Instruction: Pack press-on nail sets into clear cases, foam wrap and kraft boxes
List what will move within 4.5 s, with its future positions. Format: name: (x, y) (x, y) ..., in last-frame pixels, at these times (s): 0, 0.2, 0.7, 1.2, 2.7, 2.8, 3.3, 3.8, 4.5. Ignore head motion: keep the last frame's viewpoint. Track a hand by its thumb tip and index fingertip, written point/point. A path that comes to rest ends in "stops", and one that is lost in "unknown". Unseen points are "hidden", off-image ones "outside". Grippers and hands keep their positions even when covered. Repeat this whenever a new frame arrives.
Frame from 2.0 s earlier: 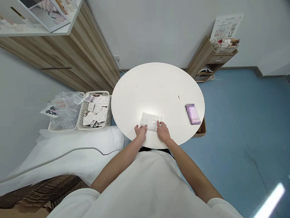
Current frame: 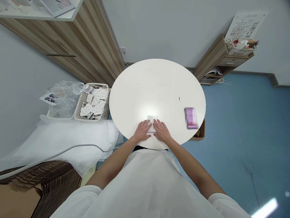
white foam-wrapped nail case: (152, 124) (152, 124) (153, 130) (153, 123) (138, 115) (132, 112) (121, 103) stops
left hand: (151, 136)/(153, 125) (151, 135)/(153, 125) (151, 136)/(153, 131) (149, 126)/(148, 122) (134, 119)/(133, 118) (129, 116)/(128, 115) (120, 108)/(117, 105) (120, 111)/(113, 105) (123, 135)/(120, 130)
right hand: (155, 134)/(152, 124) (155, 133)/(152, 124) (156, 135)/(155, 133) (157, 124)/(159, 117) (142, 118)/(143, 116) (136, 115)/(137, 113) (124, 106)/(125, 104) (123, 110)/(126, 103) (133, 131)/(133, 124)

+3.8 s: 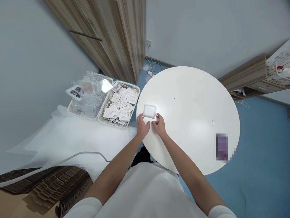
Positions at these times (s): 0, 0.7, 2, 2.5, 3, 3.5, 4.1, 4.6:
brown kraft mailer box: (16, 207) (16, 207) (31, 202) (23, 205) (5, 214) (11, 214) (75, 177) (168, 163)
left hand: (149, 122)/(143, 113) (153, 154)/(150, 146) outside outside outside outside outside (139, 192)/(140, 176)
right hand: (153, 122)/(157, 113) (166, 152)/(164, 142) outside/(46, 214) outside outside outside/(3, 216) outside/(63, 215) (209, 191)/(206, 169)

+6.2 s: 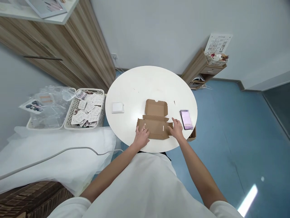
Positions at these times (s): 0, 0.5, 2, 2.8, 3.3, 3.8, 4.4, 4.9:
brown kraft mailer box: (155, 122) (155, 118) (151, 122) stops
left hand: (149, 139)/(151, 133) (145, 134)/(150, 134) (146, 137)/(148, 121) (136, 133)/(136, 130) (139, 130)/(137, 128) (137, 128)/(136, 130) (139, 130)/(136, 125) (142, 141)/(142, 120)
right hand: (170, 126)/(173, 118) (165, 118)/(163, 111) (158, 137)/(155, 120) (154, 138)/(153, 122) (153, 140)/(152, 121) (152, 141)/(152, 122) (154, 142)/(153, 123) (156, 143)/(155, 124)

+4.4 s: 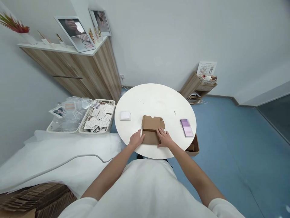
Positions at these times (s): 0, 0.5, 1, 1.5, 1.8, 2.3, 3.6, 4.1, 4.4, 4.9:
brown kraft mailer box: (152, 130) (154, 129) (156, 129) (159, 127) (160, 128) (160, 128) (160, 125) (161, 125) (163, 124) (163, 123)
left hand: (144, 135)/(141, 131) (147, 146)/(147, 127) (153, 146)/(150, 128) (161, 143)/(154, 126) (162, 143)/(154, 126) (163, 142)/(155, 127) (155, 133)/(152, 130) (152, 132)/(151, 131) (137, 128)/(135, 127) (122, 119)/(117, 117)
right hand: (158, 148)/(156, 129) (160, 148)/(158, 130) (172, 137)/(175, 132) (173, 133)/(171, 130) (171, 131)/(172, 131) (172, 133)/(174, 132) (173, 129)/(171, 129) (173, 131)/(173, 127) (156, 132)/(155, 127) (132, 118)/(135, 114)

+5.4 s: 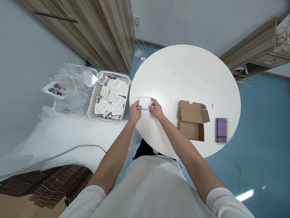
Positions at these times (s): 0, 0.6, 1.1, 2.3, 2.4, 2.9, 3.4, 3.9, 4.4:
white foam-wrapped nail case: (145, 103) (184, 128) (200, 137) (208, 147) (208, 147) (208, 147) (208, 147) (208, 147) hidden
brown kraft mailer box: (192, 121) (192, 121) (192, 121) (191, 124) (191, 124) (195, 126) (193, 133) (195, 132) (190, 129)
left hand: (140, 106)/(139, 101) (176, 130)/(173, 120) (192, 139)/(191, 133) (179, 114)/(178, 116) (178, 114)/(178, 116) (179, 120)/(182, 116) (181, 125)/(186, 125) (191, 129)/(186, 121) (184, 135)/(177, 126)
right hand: (150, 107)/(151, 99) (187, 130)/(187, 119) (197, 137)/(197, 125) (217, 120)/(206, 118) (217, 120)/(205, 118) (217, 134)/(211, 122) (215, 139)/(209, 126) (226, 132)/(210, 125) (207, 137)/(206, 135)

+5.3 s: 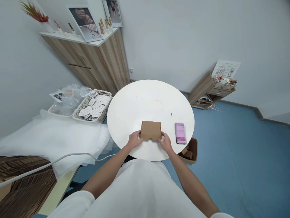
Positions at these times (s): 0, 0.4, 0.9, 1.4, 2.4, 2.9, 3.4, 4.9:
brown kraft mailer box: (151, 131) (152, 133) (151, 129) (151, 129) (151, 130) (152, 130) (151, 131) (147, 137)
left hand: (142, 139)/(145, 131) (144, 137)/(144, 135) (143, 130)/(142, 129) (141, 127)/(143, 124) (143, 131)/(144, 128) (144, 129)/(143, 129) (140, 136)/(142, 132) (137, 139)/(139, 134)
right hand: (159, 139)/(161, 131) (161, 138)/(162, 131) (162, 129)/(161, 128) (163, 129)/(160, 128) (163, 130)/(161, 126) (163, 128)/(161, 128) (160, 138)/(160, 133) (154, 144)/(156, 138)

